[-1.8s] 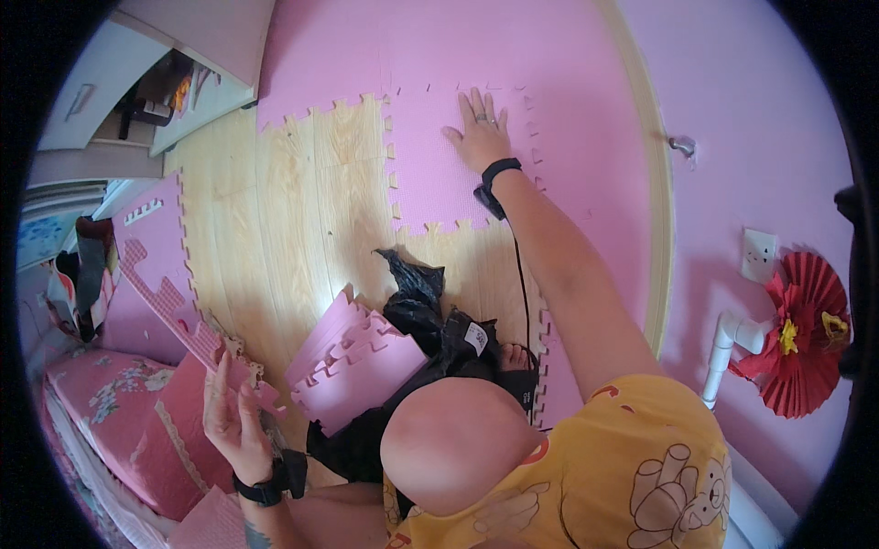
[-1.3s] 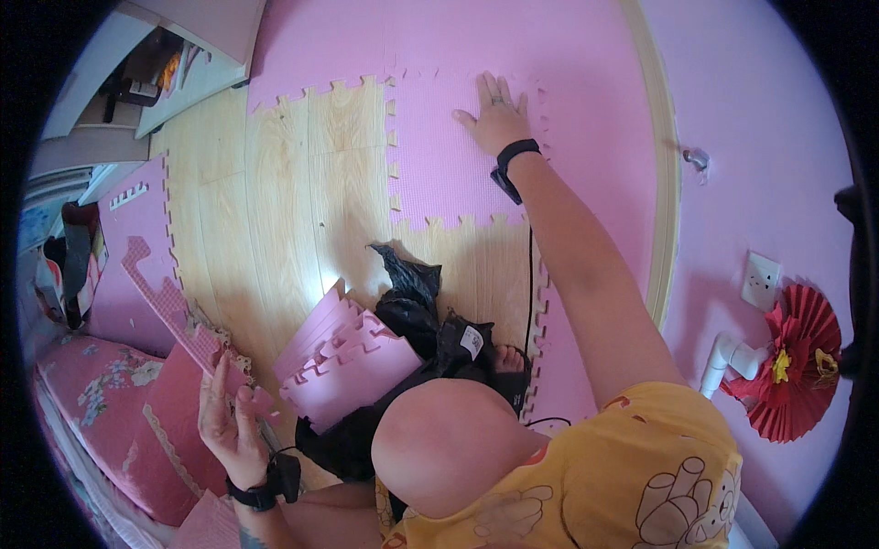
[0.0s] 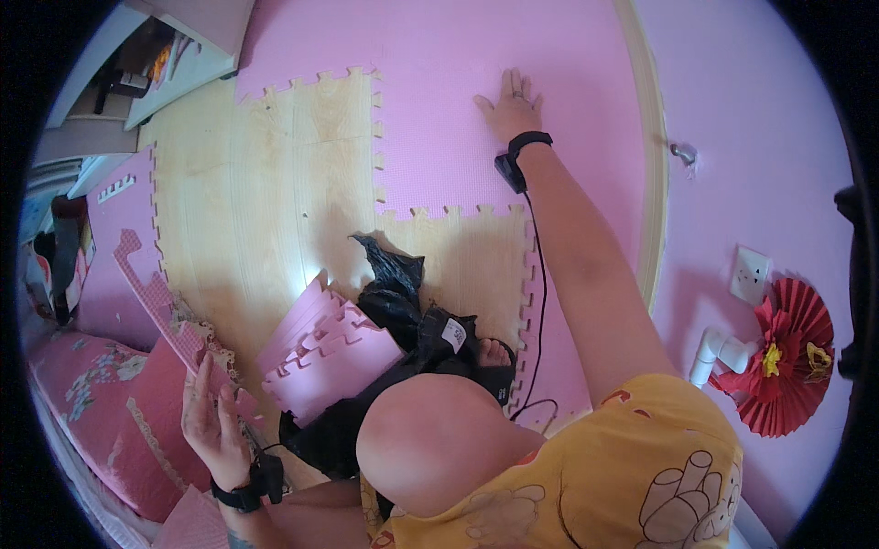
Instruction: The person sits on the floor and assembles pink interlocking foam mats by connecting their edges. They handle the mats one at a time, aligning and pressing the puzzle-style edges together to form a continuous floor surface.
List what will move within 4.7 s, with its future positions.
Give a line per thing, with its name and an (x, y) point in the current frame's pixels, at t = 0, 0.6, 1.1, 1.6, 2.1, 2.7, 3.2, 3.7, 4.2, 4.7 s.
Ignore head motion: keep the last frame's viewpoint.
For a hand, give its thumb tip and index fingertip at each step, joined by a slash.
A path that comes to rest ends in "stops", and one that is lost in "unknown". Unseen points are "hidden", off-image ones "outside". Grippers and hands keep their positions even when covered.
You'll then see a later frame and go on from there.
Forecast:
pink foam edge strip: (157, 302) (155, 301) (164, 290) (188, 282) (345, 237) (565, 113) stops
pink interlocking foam tile: (338, 373) (338, 373) (338, 373) (338, 373) (338, 373) (345, 376) (258, 399) (241, 374) (220, 261) (294, 169)
pink foam edge strip: hidden hidden hidden hidden hidden hidden (359, 252) (622, 99) (588, 158) (588, 158)
left hand: (223, 392)/(205, 355) (220, 384)/(206, 351) (225, 383)/(210, 345) (220, 379)/(212, 335) (306, 294)/(277, 235) (331, 376)/(323, 357) (198, 356)/(182, 344) (156, 364)/(149, 355) (250, 291)/(254, 283) (291, 241)/(275, 198)
right hand: (474, 95)/(509, 68) (486, 141)/(518, 108) (494, 150)/(526, 117) (489, 229)/(502, 187) (349, 205)/(334, 202) (385, 328)/(388, 312) (364, 299)/(365, 293) (627, 117)/(613, 122) (399, 167)/(369, 164) (364, 172)/(364, 148)

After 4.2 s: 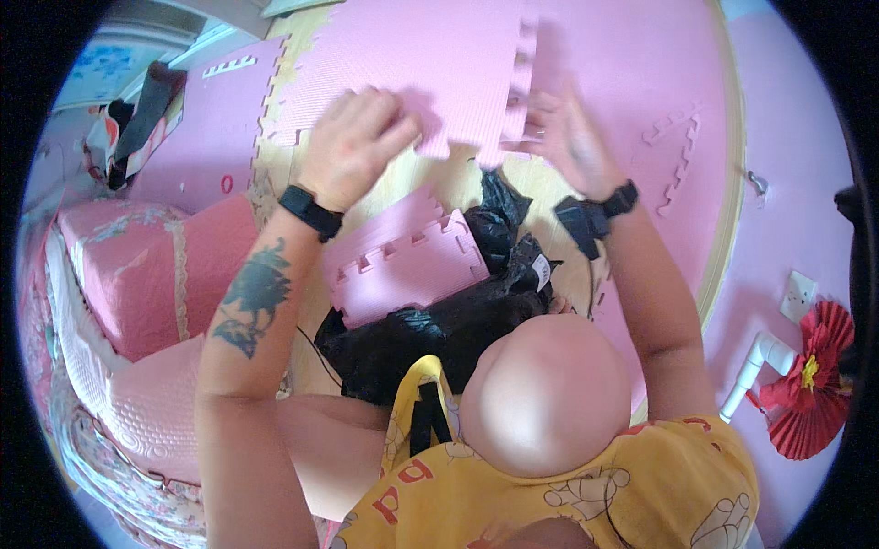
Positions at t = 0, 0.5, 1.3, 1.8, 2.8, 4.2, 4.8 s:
pink interlocking foam tile: (419, 69) (451, 76) (456, 84) (470, 105) (443, 77) (450, 76) (440, 78)
pink foam edge strip: hidden (375, 66) (359, 53) (269, 86) (204, 147) (238, 143) (244, 145)
left hand: (395, 137)/(408, 126) (414, 144)/(416, 99) (345, 92)/(350, 102) (224, 124)/(231, 136) (207, 241)/(219, 244) (222, 234)/(229, 246) (223, 233)/(230, 243)
right hand: (552, 96)/(521, 92) (499, 109)/(503, 91) (522, 149)/(515, 139) (560, 158)/(558, 150) (494, 109)/(493, 108) (495, 111)/(514, 96) (540, 100)/(552, 89)

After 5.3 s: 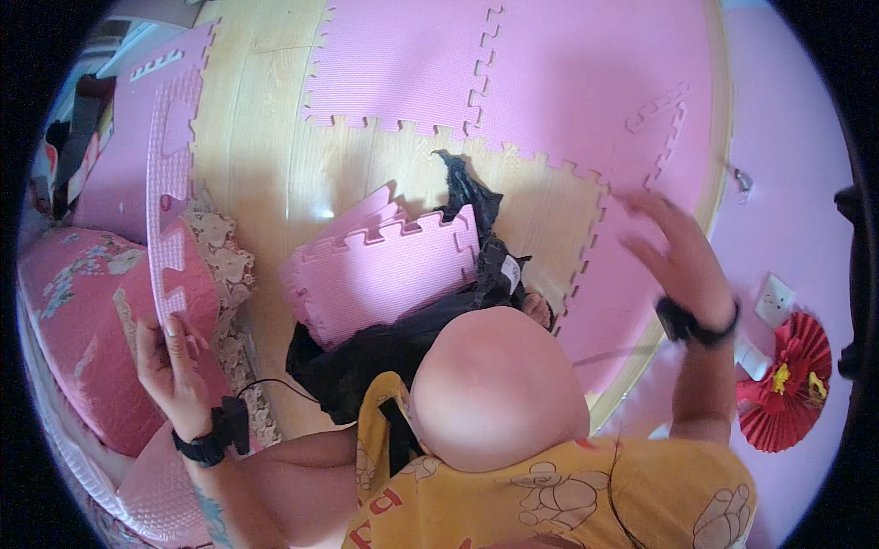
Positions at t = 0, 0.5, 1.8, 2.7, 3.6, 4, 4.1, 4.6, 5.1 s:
pink foam edge strip: (166, 199) (152, 183) (203, 181) (143, 251) (130, 285) (189, 269) (214, 260) (261, 197) (218, 222)
pink interlocking foam tile: (391, 274) (391, 274) (391, 274) (391, 274) (391, 274) (391, 274) (391, 274) (377, 280) (435, 106)
left hand: (170, 319)/(140, 293) (157, 299)/(164, 295) (184, 310)/(191, 311) (164, 367)/(165, 354) (174, 401)/(176, 393) (200, 348)/(210, 345) (217, 332)/(228, 329) (245, 267)/(254, 269) (247, 281)/(262, 287)
right hand: (633, 243)/(628, 200) (772, 63)/(750, 25) unknown

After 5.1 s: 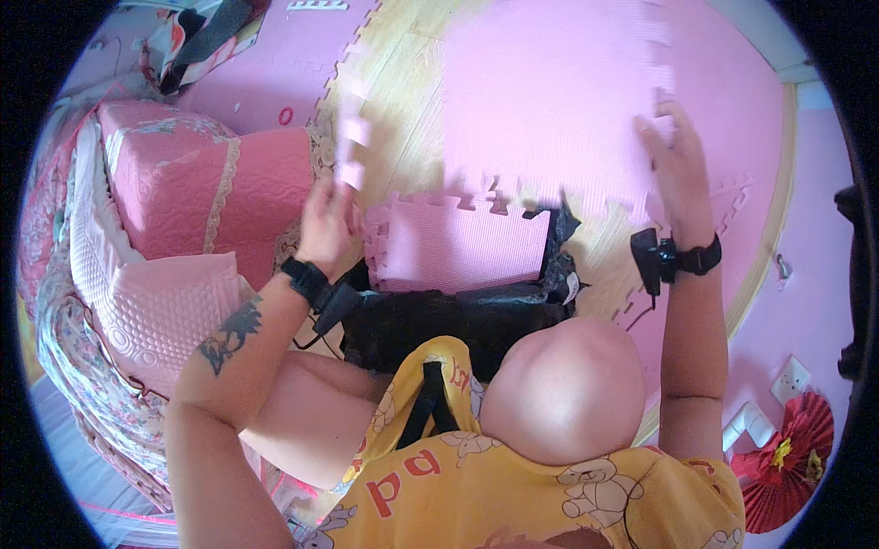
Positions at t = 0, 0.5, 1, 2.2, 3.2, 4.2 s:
pink foam edge strip: (353, 130) (437, 270) stops
pink interlocking foam tile: (556, 103) (467, 59) (420, 47) (604, 99) (679, 198) (404, 37)
pink foam edge strip: hidden hidden hidden (447, 37) hidden (672, 30)
left hand: (350, 189)/(359, 201) (408, 110)/(418, 109) (388, 84)/(385, 90) (445, 40)/(447, 58) outside (380, 63)/(389, 73)
right hand: (626, 126)/(633, 120) (534, 90)/(535, 83) (551, 106)/(554, 78) (671, 163)/(669, 159) (730, 276)/(727, 259) (565, 118)/(569, 93)

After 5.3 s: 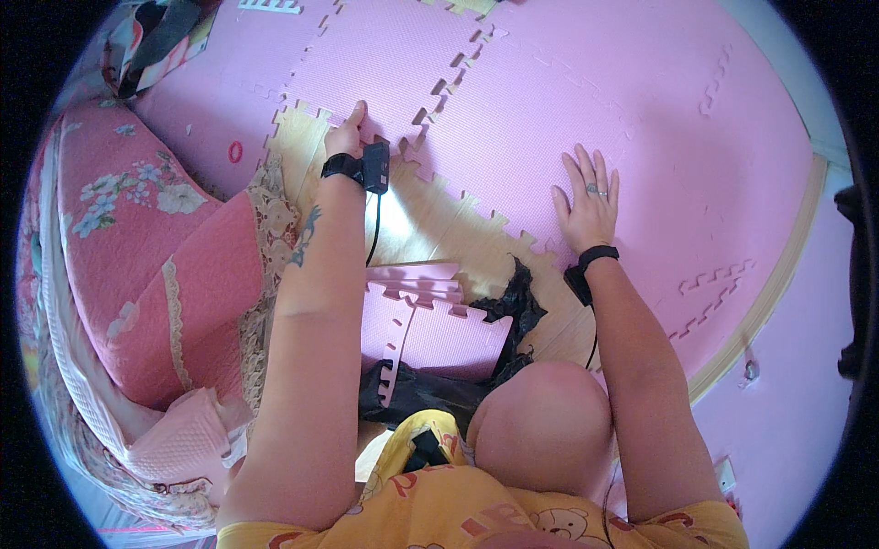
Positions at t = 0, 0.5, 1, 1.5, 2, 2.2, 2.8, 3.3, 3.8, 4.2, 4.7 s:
left hand: (362, 103)/(364, 117) (361, 96)/(363, 109) (357, 99)/(363, 112) (369, 111)/(363, 126) (366, 113)/(356, 126) (373, 111)/(359, 124) (400, 97)/(369, 72) (444, 111)/(454, 84) (478, 102)/(464, 60) (464, 134)/(431, 83) (416, 137)/(386, 97)

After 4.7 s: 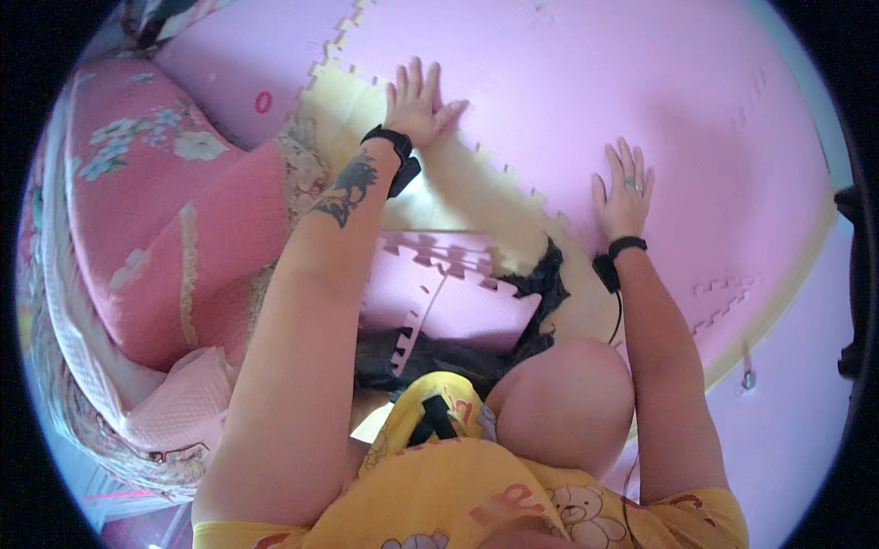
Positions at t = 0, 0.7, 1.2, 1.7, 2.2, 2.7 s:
pink foam edge strip: (422, 316) (422, 316) (413, 325) (382, 324) (349, 324) (357, 311)
black bag of pink foam tiles: (442, 339) (442, 339) (434, 334) (430, 341) (406, 350) (409, 358)
left hand: (459, 108)/(433, 64) (397, 282)/(398, 237) (414, 309)/(384, 256) (385, 315)/(394, 294) (361, 300)/(359, 282) (371, 303)/(372, 287)
right hand: (598, 175)/(609, 147) (598, 167)/(608, 137) (588, 167)/(597, 142) (462, 354)/(468, 333) (443, 334)/(457, 333) (449, 343)/(456, 340)

